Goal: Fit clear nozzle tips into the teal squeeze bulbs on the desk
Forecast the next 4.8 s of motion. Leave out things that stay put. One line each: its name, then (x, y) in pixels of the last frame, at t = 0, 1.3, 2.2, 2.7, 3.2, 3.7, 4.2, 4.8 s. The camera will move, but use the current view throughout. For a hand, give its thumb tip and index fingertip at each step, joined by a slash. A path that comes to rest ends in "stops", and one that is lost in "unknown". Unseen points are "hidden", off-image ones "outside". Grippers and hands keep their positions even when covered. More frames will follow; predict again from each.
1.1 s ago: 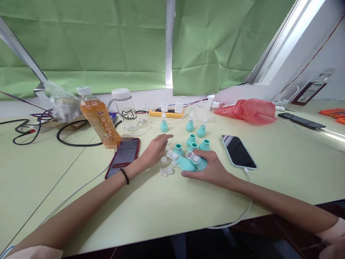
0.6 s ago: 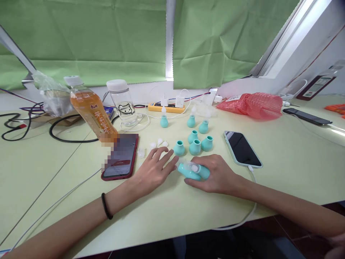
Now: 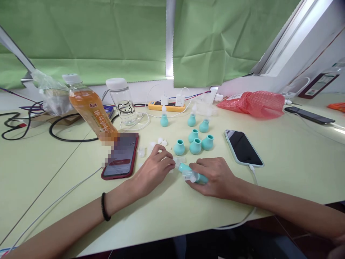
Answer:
teal squeeze bulb: (185, 170) (186, 172) (195, 176) (201, 174) (196, 173) (185, 172) (179, 172) (169, 201)
teal squeeze bulb with clear nozzle: (199, 178) (202, 171) (205, 165) (216, 167) (214, 169) (203, 166) (207, 168) (213, 189)
clear nozzle tip with flip cap: (180, 161) (167, 164) (176, 164) (178, 162) (174, 158) (192, 170) (190, 170) (195, 194)
left hand: (172, 163)/(175, 167) (177, 168)/(178, 159) (188, 173)/(184, 172) (192, 169)/(189, 168) (190, 165)/(189, 164) (195, 178)/(190, 177) (196, 181)/(184, 179) (196, 212)/(186, 216)
right hand: (191, 177)/(192, 171) (185, 185)/(188, 167) (190, 178)/(194, 171) (196, 178)/(200, 169) (207, 180)/(200, 165) (187, 180)/(190, 169) (189, 177)/(192, 173) (195, 209)/(203, 199)

